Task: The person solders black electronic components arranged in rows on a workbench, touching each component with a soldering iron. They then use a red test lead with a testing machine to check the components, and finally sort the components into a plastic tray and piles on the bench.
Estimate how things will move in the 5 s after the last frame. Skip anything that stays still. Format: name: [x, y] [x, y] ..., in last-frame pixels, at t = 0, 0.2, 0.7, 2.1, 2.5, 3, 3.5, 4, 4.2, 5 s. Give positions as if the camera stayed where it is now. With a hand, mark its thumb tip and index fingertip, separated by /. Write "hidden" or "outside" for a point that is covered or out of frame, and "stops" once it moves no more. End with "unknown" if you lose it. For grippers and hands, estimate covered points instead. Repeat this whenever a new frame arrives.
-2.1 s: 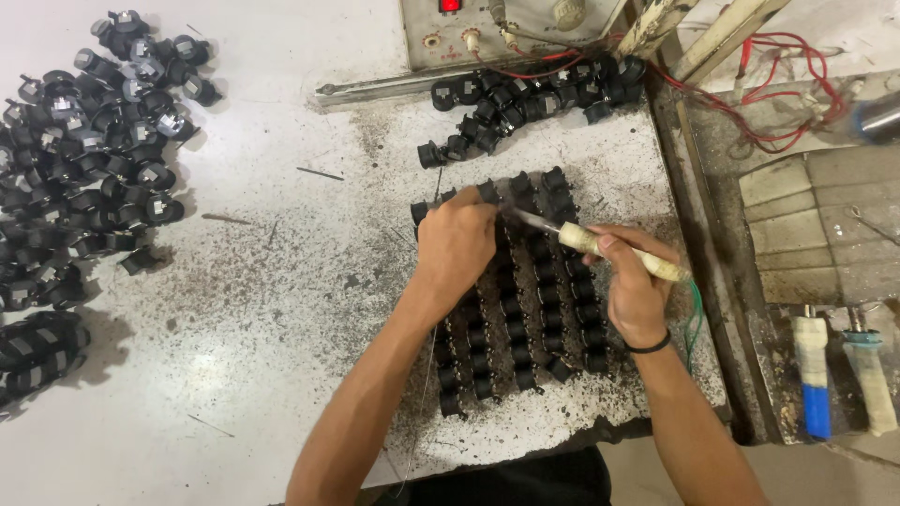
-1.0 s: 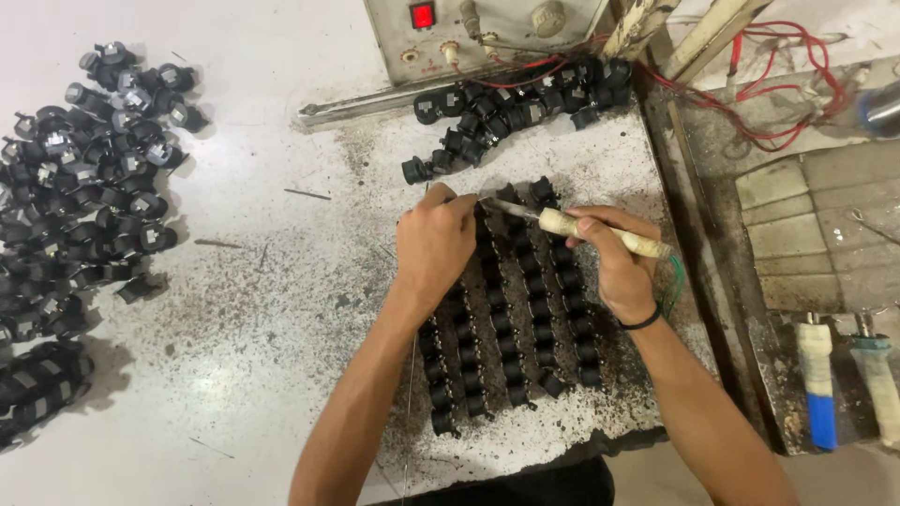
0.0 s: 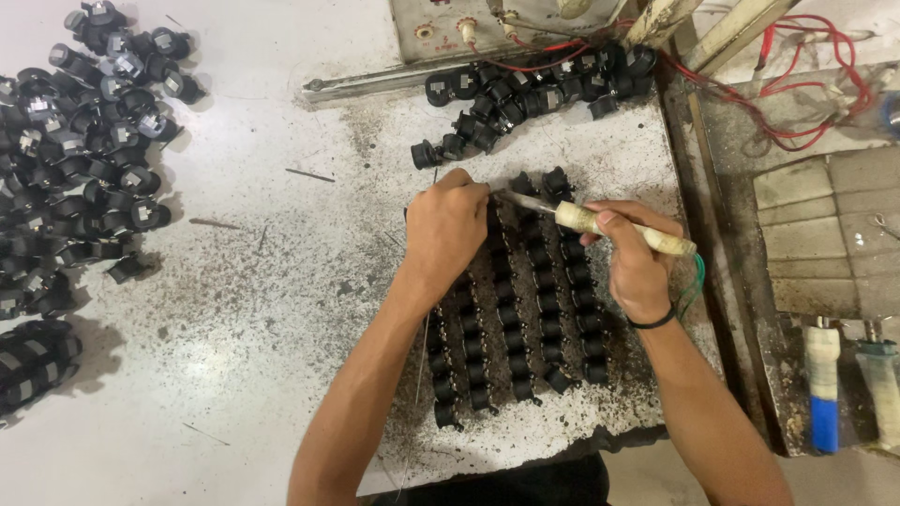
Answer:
cream-handled soldering iron with green cord: [599, 224] [596, 221] [628, 208] [610, 227] [610, 229] [616, 224] [622, 220] [620, 219] [669, 227] [630, 249]
length of thin solder wire: [423, 351] [419, 348] hidden [435, 329] [441, 329] [434, 332] [435, 328] [441, 325] [451, 341] [423, 381]
left hand: [480, 200]/[483, 200] [479, 194]/[480, 193] outside [490, 194]/[499, 184] [493, 201]/[500, 189] [501, 192]/[506, 188] [500, 198]/[507, 189] [508, 185]/[509, 184] [500, 190]/[515, 186] [509, 220]/[513, 212]
right hand: [609, 215]/[596, 207] [608, 210]/[595, 203] [645, 200]/[631, 193] [605, 222]/[599, 205] [606, 223]/[600, 208] [618, 215]/[607, 207] [623, 215]/[614, 205] [628, 210]/[619, 199] [667, 217]/[655, 208] [635, 241]/[623, 233]

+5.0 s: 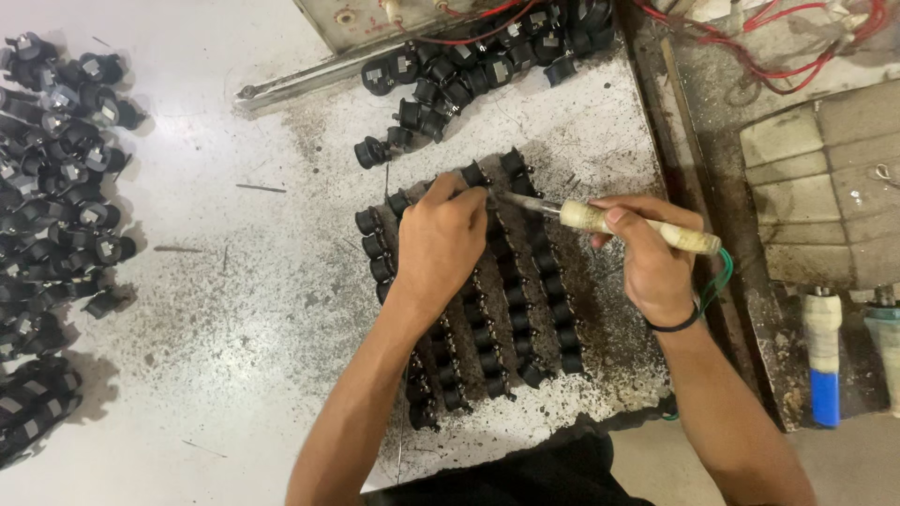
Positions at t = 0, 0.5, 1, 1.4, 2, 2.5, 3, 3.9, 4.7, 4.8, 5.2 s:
cream-handled soldering iron with green cord: [612, 222] [613, 223] [661, 231] [620, 246] [623, 248] [623, 250] [633, 282] [643, 271] [649, 310] [655, 306] [658, 305]
length of thin solder wire: [406, 382] [409, 381] [408, 382] [408, 401] [410, 418] [405, 423] hidden hidden [420, 445] stops
left hand: [478, 206]/[483, 197] [478, 202]/[482, 197] [472, 207]/[476, 197] [487, 223]/[493, 212] [492, 224]/[495, 219] [492, 212]/[493, 209] [492, 253]/[500, 234] [502, 244]/[507, 237] [505, 272]/[516, 258] [509, 271]/[517, 260] [511, 270]/[520, 254]
right hand: [617, 212]/[603, 205] [622, 213]/[608, 203] [662, 221]/[648, 209] [628, 238]/[614, 227] [635, 238]/[622, 227] [627, 241]/[614, 226] [635, 274]/[624, 259] [650, 264]/[635, 252] [659, 307]/[647, 289] [663, 301]/[649, 285] [669, 302]/[651, 287]

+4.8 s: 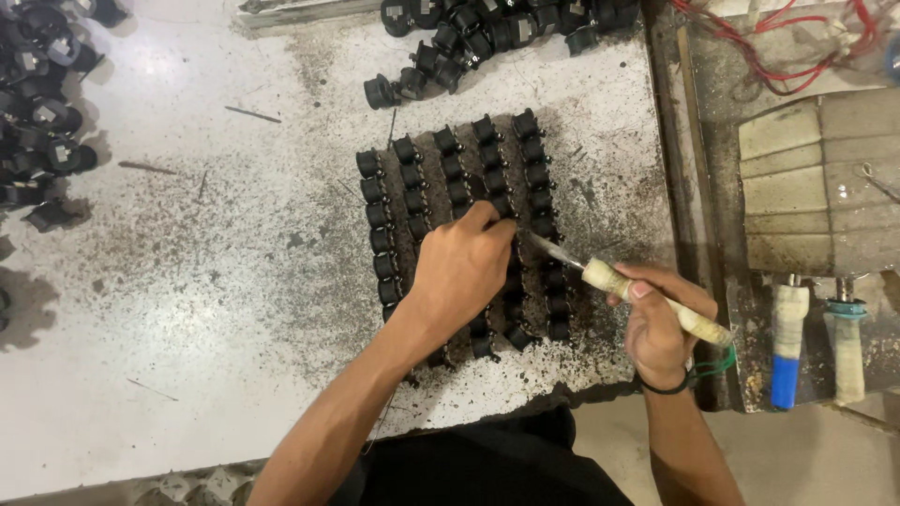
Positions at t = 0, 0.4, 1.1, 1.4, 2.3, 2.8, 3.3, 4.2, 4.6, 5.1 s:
cream-handled soldering iron with green cord: [634, 291] [636, 291] [643, 288] [636, 295] [641, 319] [644, 328] [675, 330] [629, 362] [637, 360] [633, 371]
left hand: [500, 241]/[509, 231] [502, 241]/[513, 226] [503, 237]/[510, 230] [502, 236]/[506, 229] [507, 274]/[515, 254] [504, 267]/[515, 255] [500, 267]/[506, 253] [501, 295]/[518, 281] [507, 287]/[516, 278] [501, 294]/[508, 280]
right hand: [642, 287]/[630, 271] [648, 288]/[632, 274] [656, 283]/[640, 271] [644, 288]/[633, 271] [654, 317]/[640, 303] [655, 325]/[643, 304] [673, 330]/[658, 311] [641, 358]/[631, 338] [646, 356]/[636, 332] [645, 365]/[636, 349]

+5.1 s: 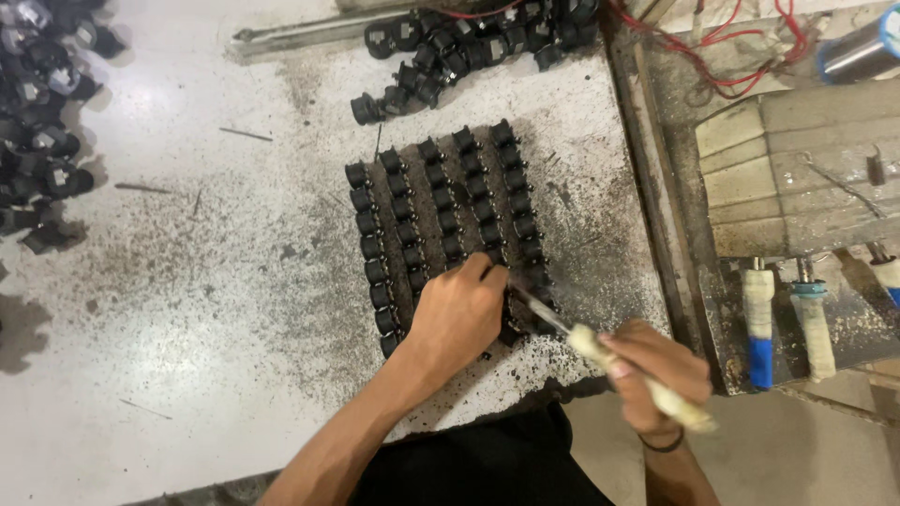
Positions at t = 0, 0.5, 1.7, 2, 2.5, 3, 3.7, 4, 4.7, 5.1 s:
cream-handled soldering iron with green cord: [619, 364] [637, 380] [619, 345] [613, 352] [623, 350] [624, 376] [626, 381] [626, 384] [667, 397] [634, 411]
left hand: [488, 297]/[494, 283] [492, 342]/[502, 313] [485, 297]/[493, 277] [493, 298]/[498, 281] [490, 295]/[496, 283] [491, 331]/[501, 309] [497, 333]/[504, 309] [489, 339]/[503, 308] [491, 340]/[494, 321] [496, 359]/[506, 334]
right hand: [629, 358]/[620, 342] [645, 374]/[633, 350] [628, 343]/[618, 324] [619, 349]/[607, 327] [638, 346]/[626, 329] [632, 375]/[618, 354] [637, 377]/[624, 358] [641, 380]/[627, 360] [674, 401]/[660, 382] [644, 412]/[629, 388]

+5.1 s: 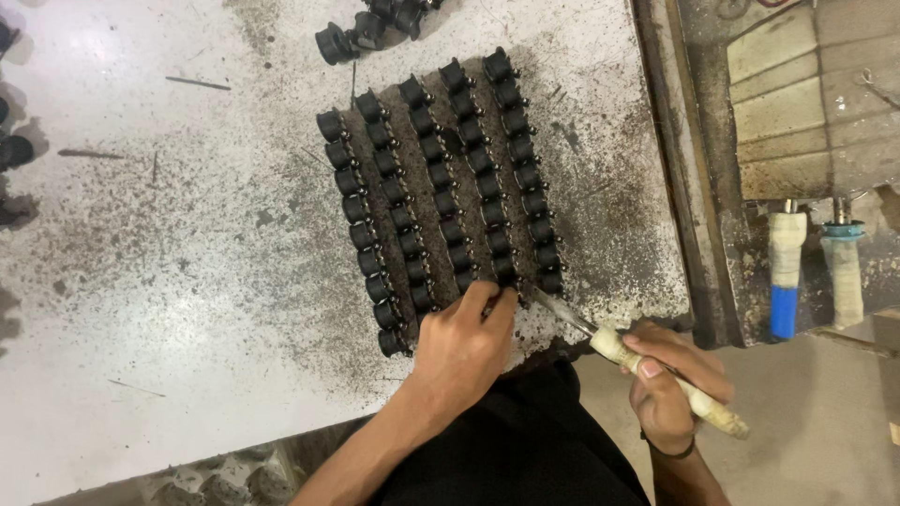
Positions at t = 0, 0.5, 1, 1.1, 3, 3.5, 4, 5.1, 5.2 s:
cream-handled soldering iron with green cord: [644, 365] [647, 353] [645, 367] [647, 365] [852, 221] [857, 229] stops
blue-handled soldering iron with yellow cord: hidden hidden hidden hidden outside outside [651, 280] [622, 125] [619, 127]
right hand: [654, 365]/[639, 341] [662, 352]/[643, 336] [655, 367]/[642, 347] [653, 367]/[640, 345] [824, 252]/[836, 238] [899, 288]/outside [620, 328]/[645, 325] [608, 110]/[601, 95] [604, 114]/[600, 98]

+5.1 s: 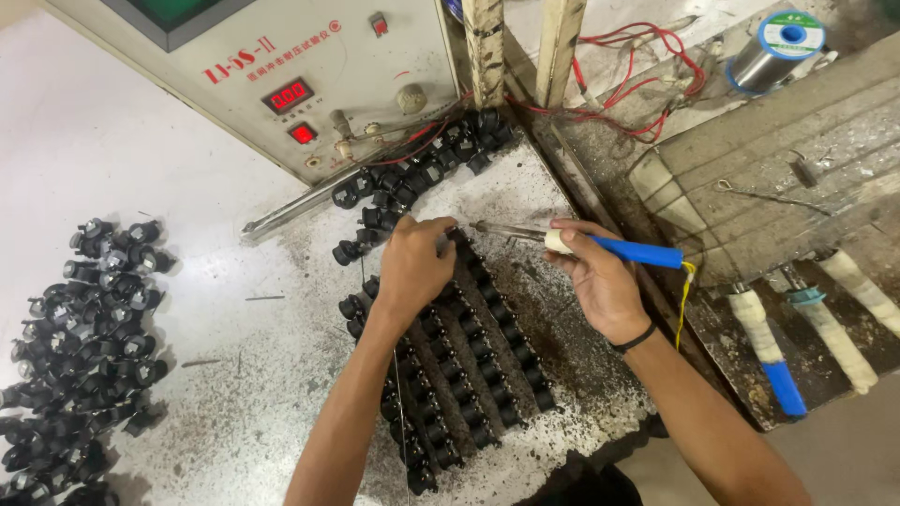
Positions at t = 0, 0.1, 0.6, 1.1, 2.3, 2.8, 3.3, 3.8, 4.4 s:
blue-handled soldering iron with yellow cord: [584, 245] [582, 246] [583, 246] [588, 243] [597, 254] [600, 254] [600, 253] [597, 248] [612, 275]
length of thin solder wire: [398, 377] [404, 374] [420, 377] [427, 372] [437, 385] [436, 384] [440, 382] [438, 380] [439, 417]
left hand: [447, 240]/[450, 222] [444, 236]/[450, 223] [454, 239]/[459, 231] [455, 240]/[459, 235] [464, 260]/[469, 248] [468, 252]/[471, 248] [466, 253]/[470, 247] [467, 242]/[467, 240] [471, 276]/[479, 263]
right hand: [569, 236]/[560, 225] [568, 239]/[561, 227] [567, 245]/[559, 232] [569, 241]/[561, 229] [580, 253]/[574, 238] [584, 253]/[576, 238] [584, 250]/[575, 237] [588, 245]/[579, 231] [596, 273]/[589, 257]

